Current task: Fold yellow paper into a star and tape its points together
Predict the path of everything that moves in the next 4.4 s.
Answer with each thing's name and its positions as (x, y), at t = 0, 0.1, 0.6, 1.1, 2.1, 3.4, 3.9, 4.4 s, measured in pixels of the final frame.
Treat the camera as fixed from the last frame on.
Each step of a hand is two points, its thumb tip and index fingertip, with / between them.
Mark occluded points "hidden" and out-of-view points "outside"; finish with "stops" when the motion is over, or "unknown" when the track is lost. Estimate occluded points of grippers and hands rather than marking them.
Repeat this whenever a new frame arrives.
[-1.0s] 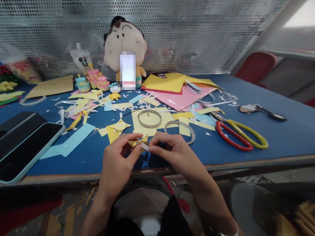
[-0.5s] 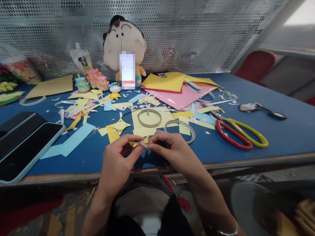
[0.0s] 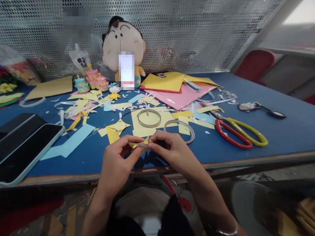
yellow folded paper star: (140, 144) (140, 144) (141, 145) (140, 146) (145, 144) (151, 152) stops
left hand: (144, 145)/(145, 143) (144, 145)/(145, 143) (144, 145)/(145, 147) (139, 143)/(140, 149) (139, 142)/(143, 142) (147, 149)/(148, 148) (146, 150)/(149, 151) (145, 152)/(150, 152)
right hand: (148, 143)/(150, 150) (148, 143)/(150, 149) (147, 142)/(150, 148) (146, 140)/(149, 142) (146, 143)/(153, 134) (155, 151)/(153, 147) (155, 154)/(156, 149) (158, 155)/(157, 149)

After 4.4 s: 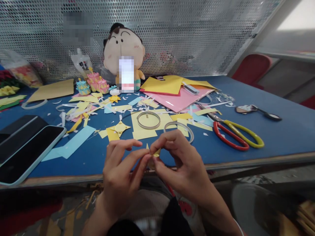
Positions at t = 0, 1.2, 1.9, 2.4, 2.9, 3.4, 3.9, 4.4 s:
yellow folded paper star: (152, 154) (148, 154) (148, 151) (143, 149) (137, 148) (131, 147) (131, 145) (131, 142)
thin roll of tape: (179, 133) (179, 133) (179, 133) (179, 133) (179, 133) (178, 133) (155, 135) (160, 137)
left hand: (145, 153)/(150, 153) (112, 143)/(117, 148) (147, 149)/(130, 128) (144, 144)/(127, 127) (137, 142)/(124, 127) (125, 139)/(125, 129) (136, 147)/(146, 133) (144, 149)/(148, 145)
right hand: (157, 156)/(157, 149) (155, 149)/(160, 143) (153, 147)/(156, 141) (152, 148)/(145, 145) (159, 146)/(152, 138) (176, 140)/(172, 143) (156, 148)/(153, 153) (157, 146)/(146, 148)

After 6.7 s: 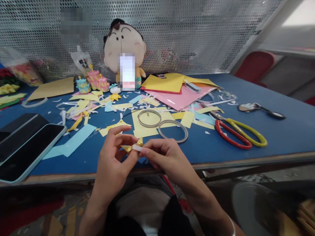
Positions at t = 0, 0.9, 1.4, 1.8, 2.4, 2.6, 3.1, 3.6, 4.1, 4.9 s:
yellow folded paper star: (133, 146) (137, 149) (134, 148) (140, 146) (134, 145) (136, 145) (138, 148) stops
left hand: (138, 146)/(131, 130) (142, 148)/(136, 133) (138, 144)/(132, 140) (144, 144)/(135, 133) (141, 145)/(130, 134) (141, 147)/(129, 134) (141, 148)/(130, 138) (142, 149)/(129, 138) (142, 150)/(127, 136) (141, 151)/(130, 137)
right hand: (138, 150)/(140, 158) (142, 145)/(145, 154) (141, 143)/(148, 154) (147, 142)/(153, 144) (146, 143)/(140, 147) (146, 143)/(141, 145) (145, 144)/(141, 149) (147, 145)/(143, 151) (148, 144)/(145, 149) (148, 144)/(144, 148)

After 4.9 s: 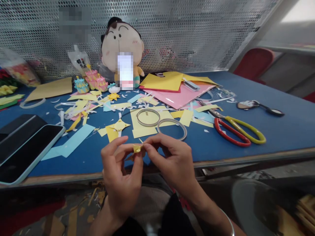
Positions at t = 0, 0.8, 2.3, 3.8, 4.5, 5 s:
yellow folded paper star: (137, 149) (132, 147) (123, 143) (134, 152) (134, 156) (131, 156)
left hand: (140, 151)/(128, 137) (134, 146)/(117, 139) (127, 140)/(104, 133) (138, 153)/(123, 128) (141, 152)/(118, 126) (136, 151)/(118, 125)
right hand: (146, 143)/(142, 148) (150, 144)/(151, 154) (140, 154)/(130, 146) (145, 149)/(141, 139) (145, 152)/(146, 138) (143, 156)/(136, 151)

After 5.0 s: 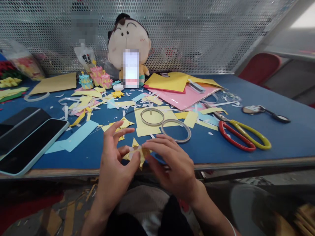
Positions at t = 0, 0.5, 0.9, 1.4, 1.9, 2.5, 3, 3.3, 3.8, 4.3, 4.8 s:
yellow folded paper star: (137, 153) (143, 150) (142, 147) (140, 152) (140, 153) (142, 155) (143, 155) (141, 151) (140, 151) (140, 151) (149, 153)
left hand: (141, 149)/(125, 122) (143, 150)/(131, 123) (141, 145)/(121, 126) (143, 150)/(129, 126) (141, 153)/(133, 126) (144, 156)/(132, 128) (143, 155)/(132, 129) (137, 149)/(119, 127) (137, 150)/(120, 127) (140, 148)/(127, 130) (145, 154)/(154, 139)
right hand: (149, 154)/(142, 148) (149, 151)/(150, 133) (156, 149)/(160, 137) (148, 149)/(144, 147) (147, 153)/(141, 155) (152, 152)/(154, 154) (154, 151)/(162, 152) (170, 138)/(184, 141) (155, 139)/(155, 134) (143, 148)/(150, 135) (147, 144)/(156, 133)

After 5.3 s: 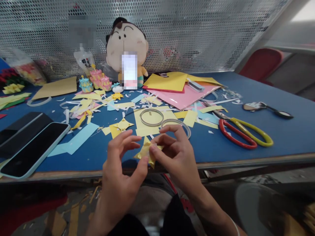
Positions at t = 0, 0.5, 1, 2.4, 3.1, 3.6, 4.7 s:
yellow folded paper star: (147, 152) (147, 156) (143, 151) (143, 150) (142, 152) (141, 152) (137, 150)
left hand: (143, 155)/(135, 133) (149, 153)/(131, 129) (148, 150)/(130, 130) (145, 155)/(131, 133) (143, 152)/(131, 132) (142, 153)/(129, 131) (138, 147)/(121, 131)
right hand: (150, 146)/(161, 135) (151, 151)/(160, 135) (154, 150)/(149, 147) (151, 148)/(150, 147) (153, 147)/(152, 145) (152, 148)/(150, 144) (164, 138)/(158, 133)

